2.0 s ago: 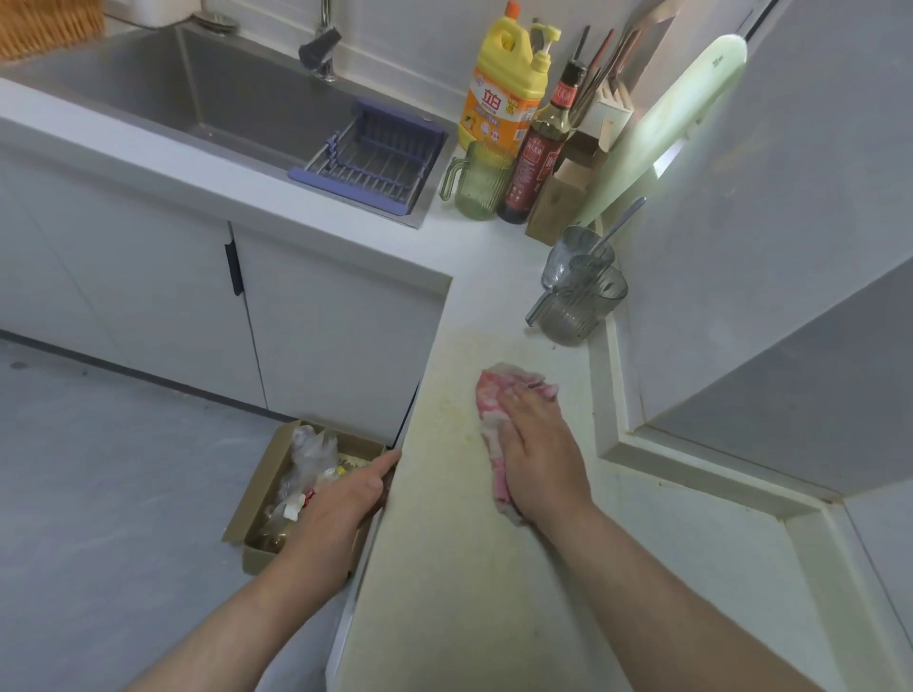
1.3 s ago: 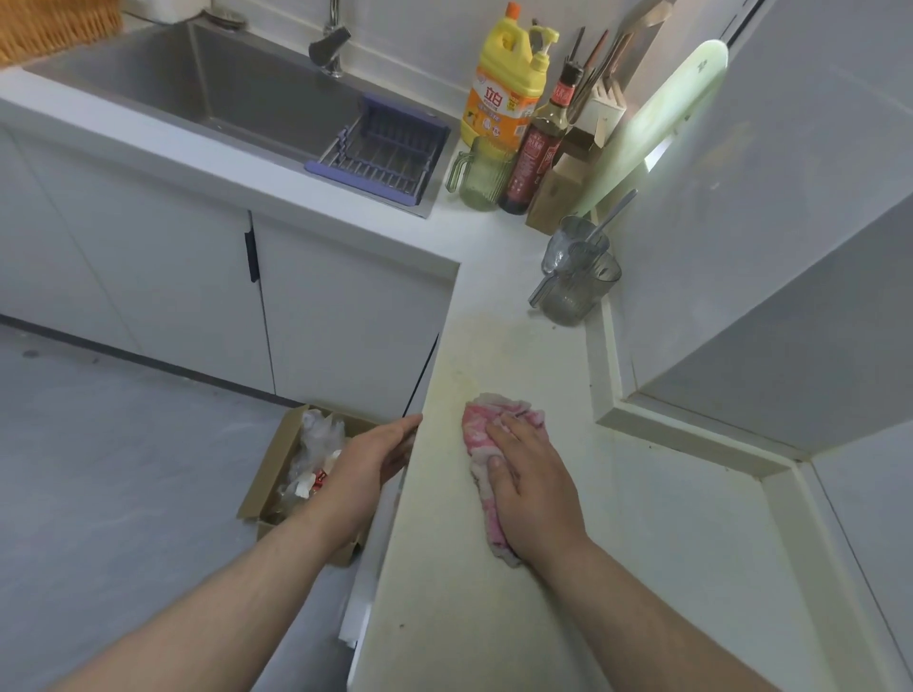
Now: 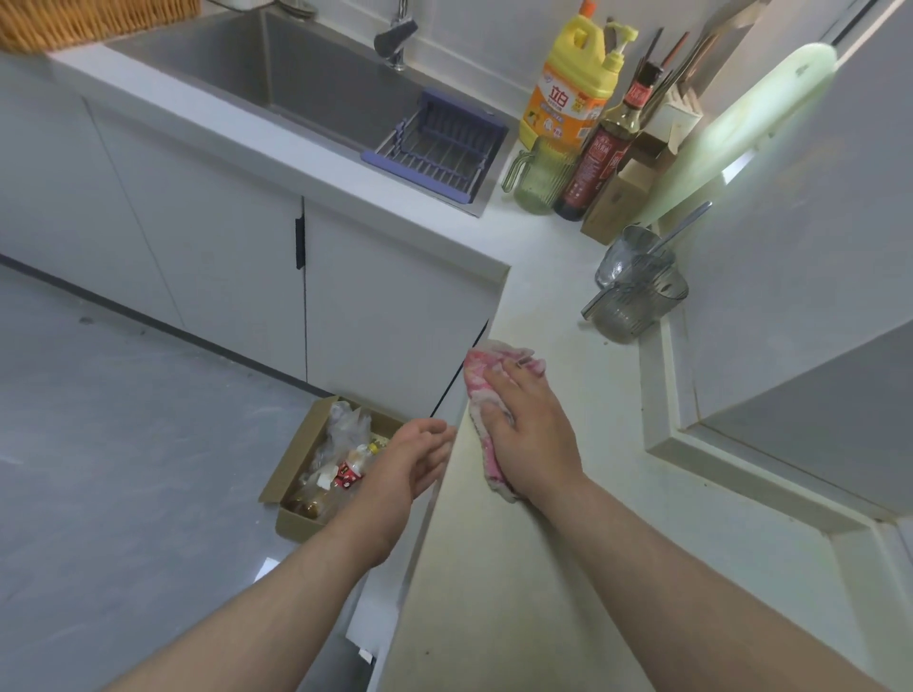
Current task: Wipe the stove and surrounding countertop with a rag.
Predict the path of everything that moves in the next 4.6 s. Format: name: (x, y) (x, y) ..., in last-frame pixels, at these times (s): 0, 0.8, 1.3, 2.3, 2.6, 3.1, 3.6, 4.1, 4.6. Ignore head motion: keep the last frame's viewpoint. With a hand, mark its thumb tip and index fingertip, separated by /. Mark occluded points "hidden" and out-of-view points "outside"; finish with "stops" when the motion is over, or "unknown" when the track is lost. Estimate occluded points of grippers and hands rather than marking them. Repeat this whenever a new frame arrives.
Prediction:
pink and white rag: (488, 397) (483, 377) (476, 380) (451, 574) (464, 528) (416, 635) outside (557, 687) (404, 621)
left hand: (432, 442)/(451, 434) (454, 502)/(461, 437) (448, 485)/(472, 441) (391, 641)/(424, 597) (356, 691)/(405, 627) outside/(412, 691) outside/(423, 670) outside/(416, 646) outside
right hand: (488, 399)/(487, 365) (491, 376)/(484, 351) (484, 379)/(479, 355) (464, 571)/(463, 516) (476, 534)/(477, 485) (434, 632)/(435, 563) outside/(694, 669) outside/(572, 620) (410, 636)/(424, 556)

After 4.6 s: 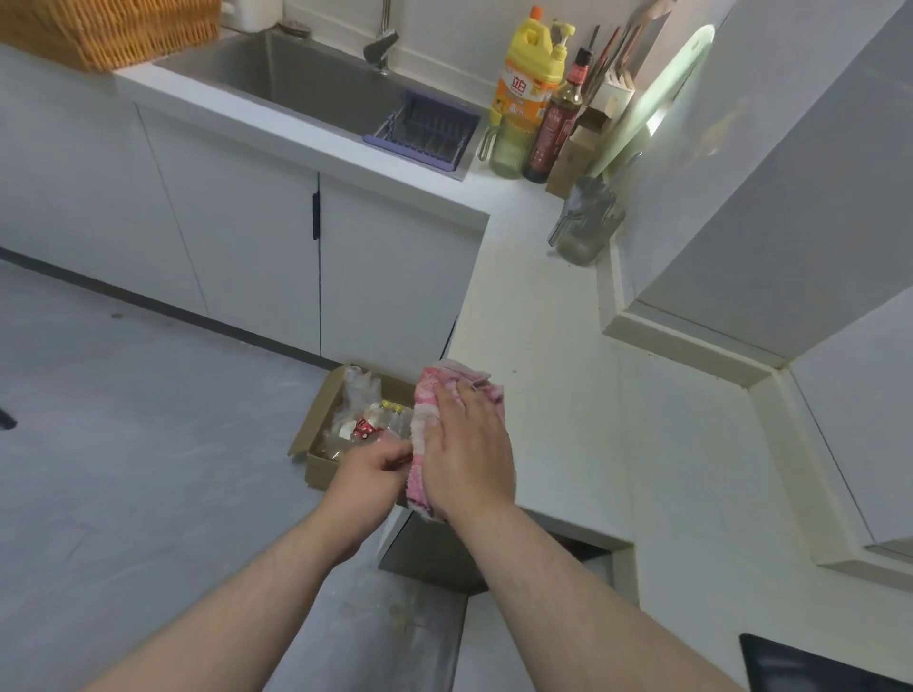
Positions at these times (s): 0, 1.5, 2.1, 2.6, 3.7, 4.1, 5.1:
pink and white rag: (432, 414) (486, 258) (491, 226) (482, 272) (630, 446) (584, 468) (374, 433)
left hand: (409, 479)/(438, 458) (458, 298)/(467, 279) (464, 286)/(478, 270) (434, 330)/(451, 323) (420, 432)/(453, 395) (433, 458)/(456, 410) (298, 439)/(323, 456)
right hand: (437, 414)/(442, 378) (489, 251)/(496, 241) (495, 219)/(498, 213) (485, 271)/(489, 260) (637, 446)/(640, 425) (587, 473)/(584, 446) (419, 390)/(355, 385)

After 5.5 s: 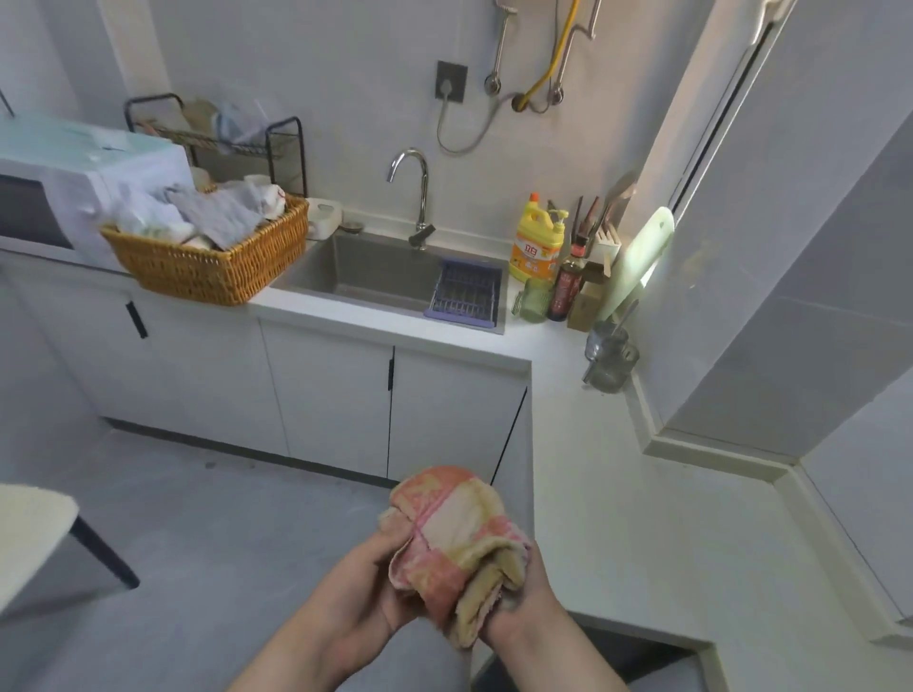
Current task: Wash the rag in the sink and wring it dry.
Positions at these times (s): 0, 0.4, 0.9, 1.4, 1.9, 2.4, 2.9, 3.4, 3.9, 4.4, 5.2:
pink and white rag: (456, 545) (352, 486) (336, 381) (368, 295) (367, 250) (357, 218) (364, 213) (376, 218) stops
left hand: (412, 521)/(446, 523) (338, 464)/(340, 448) (327, 371)/(323, 351) (362, 284)/(358, 273) (360, 244)/(359, 233) (351, 217)/(357, 221) (359, 206)/(373, 221) (372, 212)/(373, 209) (376, 213)/(376, 217) stops
right hand: (471, 513)/(425, 520) (383, 442)/(337, 467) (334, 375)/(337, 382) (379, 301)/(374, 294) (378, 251)/(372, 246) (356, 217)/(358, 216) (366, 209)/(367, 210) (417, 223)/(416, 222) (434, 229)/(432, 230) (435, 230)/(431, 230) (427, 225)/(431, 227)

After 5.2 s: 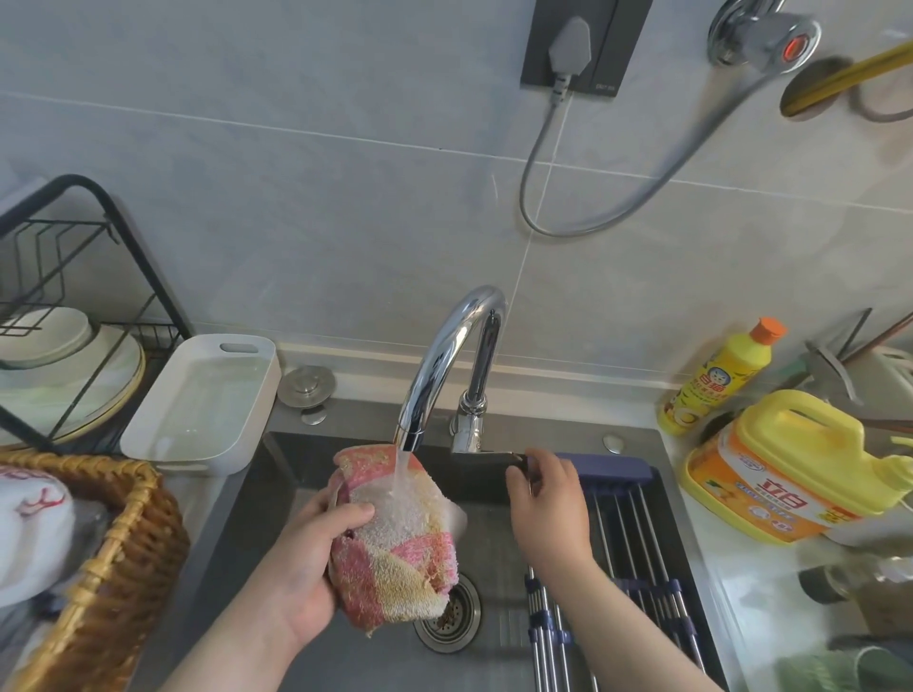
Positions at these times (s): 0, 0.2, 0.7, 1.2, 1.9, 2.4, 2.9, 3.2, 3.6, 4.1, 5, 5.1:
pink and white rag: (395, 539) (402, 557) (387, 561) (383, 554) (382, 566) (371, 549) (369, 528) (372, 539) (372, 524) (387, 504) (400, 500) (409, 497)
left hand: (385, 521)/(380, 480) (388, 536)/(397, 507) (383, 484)/(380, 486) (351, 457)/(363, 489) (384, 485)/(386, 504) (371, 475)/(366, 484) (331, 457)/(345, 458) (372, 476)/(373, 466) (382, 509)/(386, 479) (388, 498)/(393, 457) (378, 468)/(407, 468) (387, 464)/(403, 468)
right hand: (512, 466)/(517, 454) (450, 487)/(412, 528) (396, 503)/(400, 515) (411, 460)/(408, 505) (393, 490)/(403, 516) (379, 459)/(387, 500) (369, 529)/(381, 507) (398, 494)/(387, 507) (386, 525)/(373, 493) (399, 504)/(395, 485) (436, 478)/(417, 461) (438, 475)/(417, 459)

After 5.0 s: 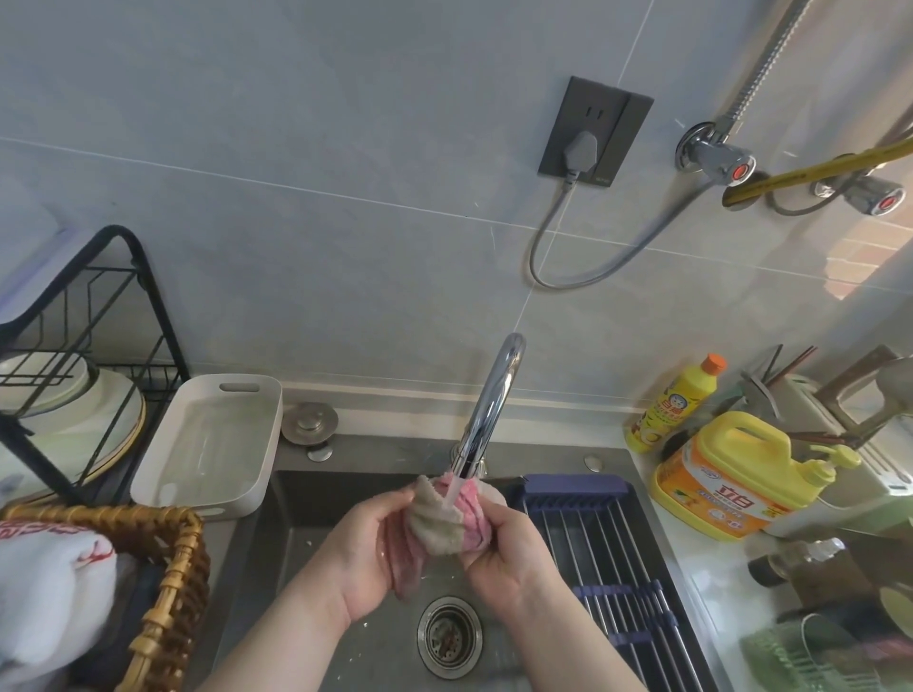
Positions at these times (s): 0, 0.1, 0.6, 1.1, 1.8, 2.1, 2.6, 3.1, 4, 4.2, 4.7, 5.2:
pink and white rag: (441, 525) (446, 522) (461, 523) (449, 546) (448, 554) (440, 563) (428, 558) (411, 543) (406, 517) (415, 517) (435, 536) (438, 528)
left hand: (424, 497)/(447, 495) (428, 493)/(441, 496) (425, 501)/(433, 516) (439, 507)/(446, 527) (440, 517)/(427, 525) (417, 494)/(419, 530) (427, 518)/(412, 527) (391, 507)/(397, 514) (378, 504)/(402, 507) (402, 505)/(410, 506) (426, 560)/(432, 500) (438, 481)/(449, 499)
right hand: (468, 503)/(449, 489) (469, 500)/(448, 487) (491, 503)/(468, 499) (464, 521)/(460, 514) (457, 545)/(452, 523) (467, 508)/(450, 529) (443, 537)/(449, 505) (435, 516)/(417, 533) (429, 541)/(415, 501) (436, 534)/(422, 498) (443, 510)/(421, 515) (435, 550)/(418, 496)

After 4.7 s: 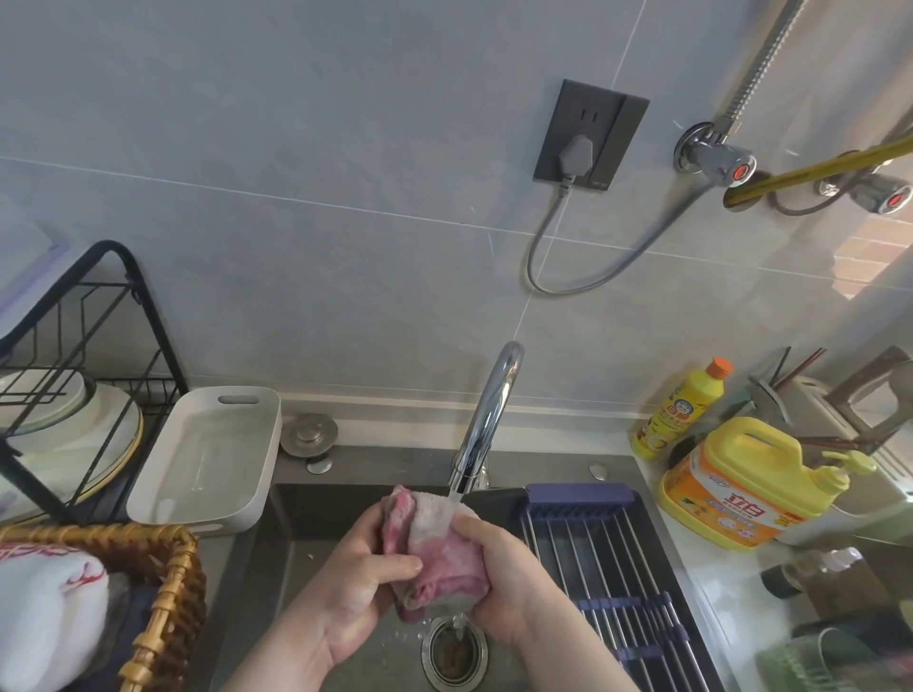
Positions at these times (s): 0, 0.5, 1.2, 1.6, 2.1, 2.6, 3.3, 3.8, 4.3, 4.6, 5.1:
pink and white rag: (434, 552) (437, 544) (419, 567) (436, 583) (429, 565) (450, 563) (463, 565) (464, 565) (414, 576) (415, 571) (416, 562)
left hand: (425, 578)/(431, 515) (437, 495)/(449, 512) (414, 545)/(426, 533) (453, 522)/(445, 520) (338, 524)/(379, 523) (383, 581)/(381, 569) (436, 534)/(442, 555) (449, 591)/(438, 567) (421, 568)/(429, 526) (414, 540)/(415, 520) (405, 533)/(409, 523)
right hand: (442, 525)/(420, 529) (434, 567)/(417, 511) (447, 543)/(443, 540) (451, 528)/(433, 527) (512, 535)/(467, 535) (525, 511)/(487, 506) (524, 493)/(465, 508) (506, 498)/(472, 497) (434, 529)/(391, 571) (468, 540)/(421, 605) (456, 533)/(456, 546)

